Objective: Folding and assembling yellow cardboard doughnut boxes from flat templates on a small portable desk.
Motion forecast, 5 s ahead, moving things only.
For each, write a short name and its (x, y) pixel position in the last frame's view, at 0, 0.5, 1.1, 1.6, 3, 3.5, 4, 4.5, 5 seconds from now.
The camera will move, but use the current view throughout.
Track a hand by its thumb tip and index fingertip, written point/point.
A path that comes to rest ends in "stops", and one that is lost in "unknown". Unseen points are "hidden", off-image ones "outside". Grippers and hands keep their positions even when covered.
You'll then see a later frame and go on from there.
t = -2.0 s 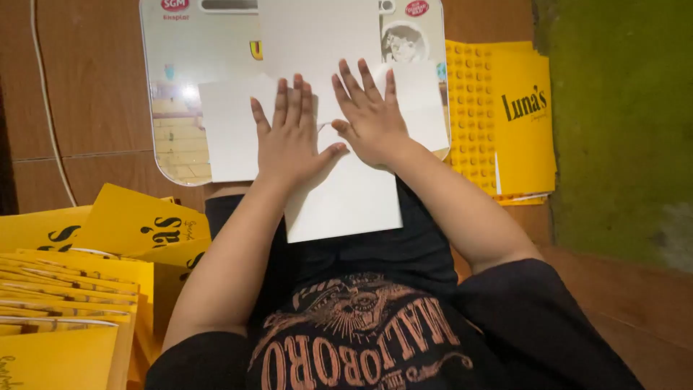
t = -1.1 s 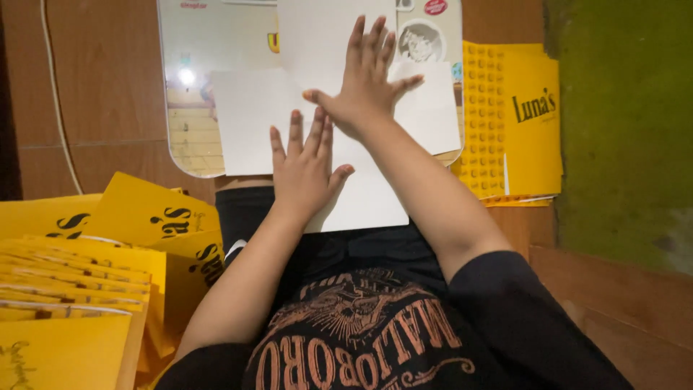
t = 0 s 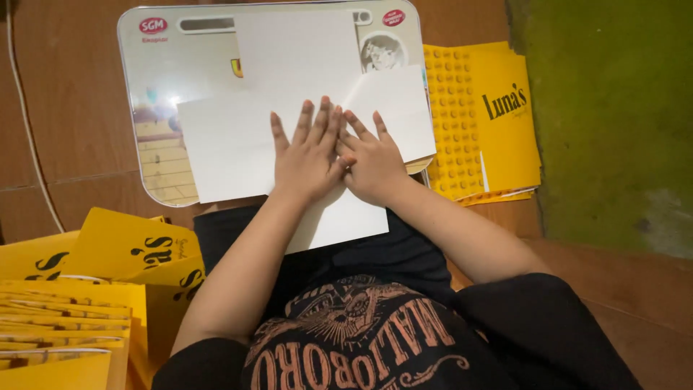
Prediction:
yellow cardboard doughnut box with white inside: (310, 132) (304, 129) (306, 121) (302, 118) (308, 118) (302, 120) (299, 123) (303, 122) (298, 118)
left hand: (357, 155)/(338, 111) (347, 144)/(329, 107) (354, 148)/(340, 121) (355, 148)/(342, 120) (359, 149)/(347, 118) (367, 144)/(346, 119) (366, 144)/(352, 108) (337, 100)/(312, 65) (365, 106)/(358, 76)
right hand: (341, 165)/(328, 133) (380, 199)/(375, 170) (332, 113)/(388, 54) (351, 72)/(391, 35) unknown

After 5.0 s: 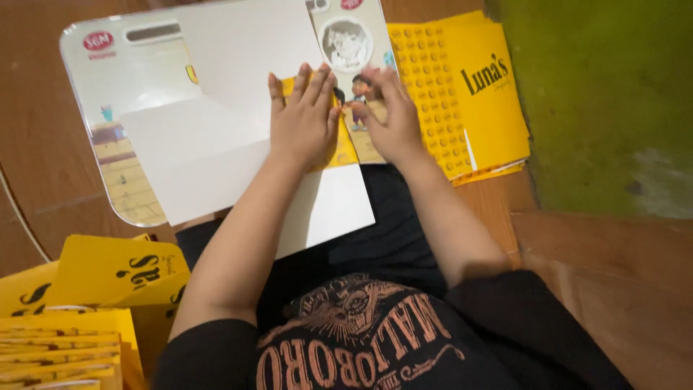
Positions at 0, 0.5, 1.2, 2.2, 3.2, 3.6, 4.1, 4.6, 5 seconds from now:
left hand: (340, 106)/(330, 75) (340, 108)/(331, 72) (336, 108)/(328, 75) (324, 109)/(307, 72) (295, 97)/(292, 66) (177, 145)/(125, 124) (166, 170)/(192, 165) (298, 174)/(277, 138) (308, 177)/(281, 139)
right hand: (359, 111)/(365, 80) (351, 157)/(373, 91) (330, 156)/(334, 115) (315, 45)/(340, 8) (310, 106)/(296, 76) (225, 146)/(226, 108) (228, 143)/(220, 116) (259, 119)/(269, 116) (220, 122)/(235, 34)

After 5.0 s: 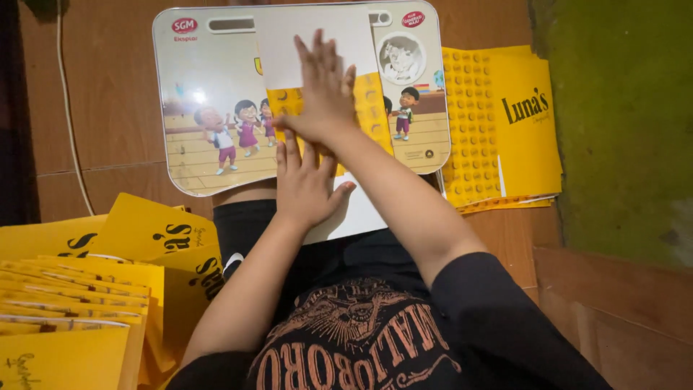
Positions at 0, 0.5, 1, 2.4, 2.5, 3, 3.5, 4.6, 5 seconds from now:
left hand: (353, 180)/(331, 139) (354, 177)/(332, 134) (353, 185)/(334, 143) (319, 121)/(282, 89) (320, 124)/(278, 88) (321, 124)/(280, 87) (321, 126)/(284, 88) (329, 172)/(314, 124) (303, 146)/(313, 131)
right hand: (275, 116)/(305, 36) (265, 83)/(292, 3) (346, 87)/(338, 85) (260, 69)/(264, 7) (302, 44)/outside (355, 92)/(377, 46) (345, 163)/(347, 119) (362, 230)/(350, 167) (364, 176)/(372, 174)

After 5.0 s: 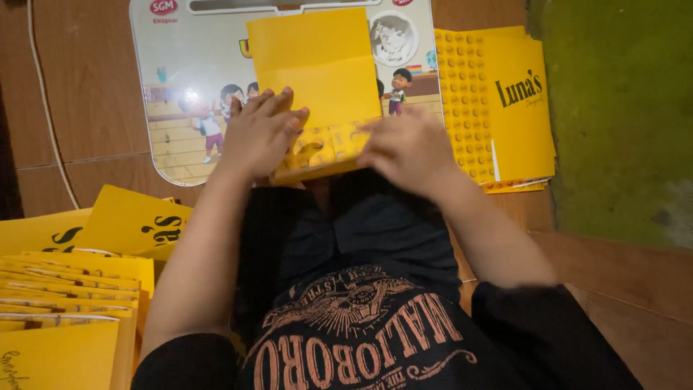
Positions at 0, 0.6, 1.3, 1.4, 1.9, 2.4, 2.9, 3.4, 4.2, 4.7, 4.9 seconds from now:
yellow cardboard doughnut box with white inside: (317, 97) (315, 87) (320, 81) (325, 84) (335, 62) (334, 67) (332, 58) (326, 54) (323, 57) (321, 66) (318, 66)
left hand: (297, 131)/(306, 116) (345, 173)/(314, 98) (323, 146)/(326, 105) (329, 142)/(332, 104) (330, 128)/(339, 91) (357, 149)/(319, 86) (337, 121)/(309, 80) (342, 124)/(309, 82) (341, 114)/(280, 42) (283, 69)/(277, 51) (271, 101)/(267, 57)
right hand: (359, 159)/(367, 156) (344, 109)/(351, 100) (349, 144)/(325, 132) (354, 145)/(330, 133) (349, 140)/(335, 123) (333, 187)/(327, 143) (379, 167)/(378, 138) (350, 98)/(361, 56) (340, 107)/(352, 54) (358, 154)/(375, 109) (357, 154)/(375, 109)

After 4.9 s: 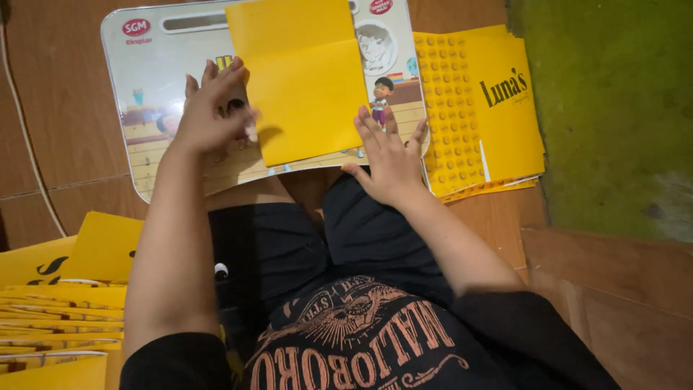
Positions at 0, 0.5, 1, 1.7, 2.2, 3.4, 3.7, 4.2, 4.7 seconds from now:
yellow cardboard doughnut box with white inside: (300, 78) (304, 76) (316, 76) (328, 70) (330, 71) (336, 75) (341, 77) (210, 122) outside
left hand: (255, 115)/(248, 71) (281, 141)/(235, 80) (309, 132)/(314, 91) (338, 138)/(310, 87) (346, 144)/(297, 86) (341, 133)/(299, 84) (314, 136)/(275, 106) (225, 208)/(164, 178) outside
right hand: (344, 163)/(360, 118) (339, 161)/(360, 120) (313, 169)/(335, 109) (322, 114)/(329, 61) (329, 81)/(326, 29) (362, 124)/(387, 79) (392, 128)/(415, 104) (303, 164)/(303, 113) outside

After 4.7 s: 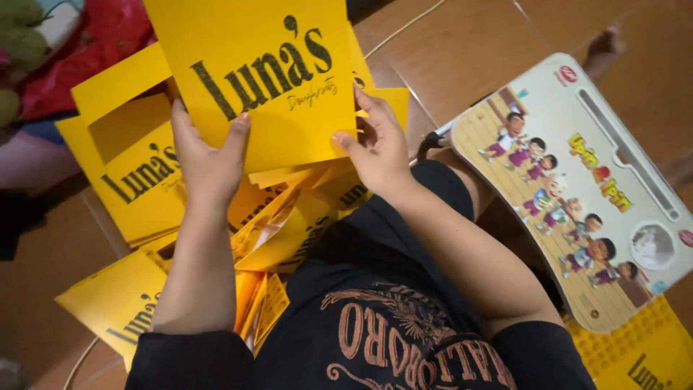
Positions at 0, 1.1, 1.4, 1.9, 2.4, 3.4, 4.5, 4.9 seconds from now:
yellow cardboard doughnut box with white inside: (260, 67) (148, 150) (152, 169) hidden hidden hidden hidden hidden
flat yellow doughnut box template: (639, 358) (639, 358) (639, 358) (639, 358) (639, 358) (624, 339) (555, 214) (561, 214)
left hand: (246, 120)/(189, 88) (161, 197)/(101, 187) (241, 144)/(178, 109) (524, 253)/(543, 219) outside (692, 358)/(663, 299) (506, 189)/(521, 198) (542, 302)/(572, 279)
right hand: (338, 136)/(360, 85) (234, 226)/(217, 184) (320, 191)/(313, 154) (549, 261)/(575, 249) outside outside (595, 310)/(623, 295) (585, 309)/(595, 308)

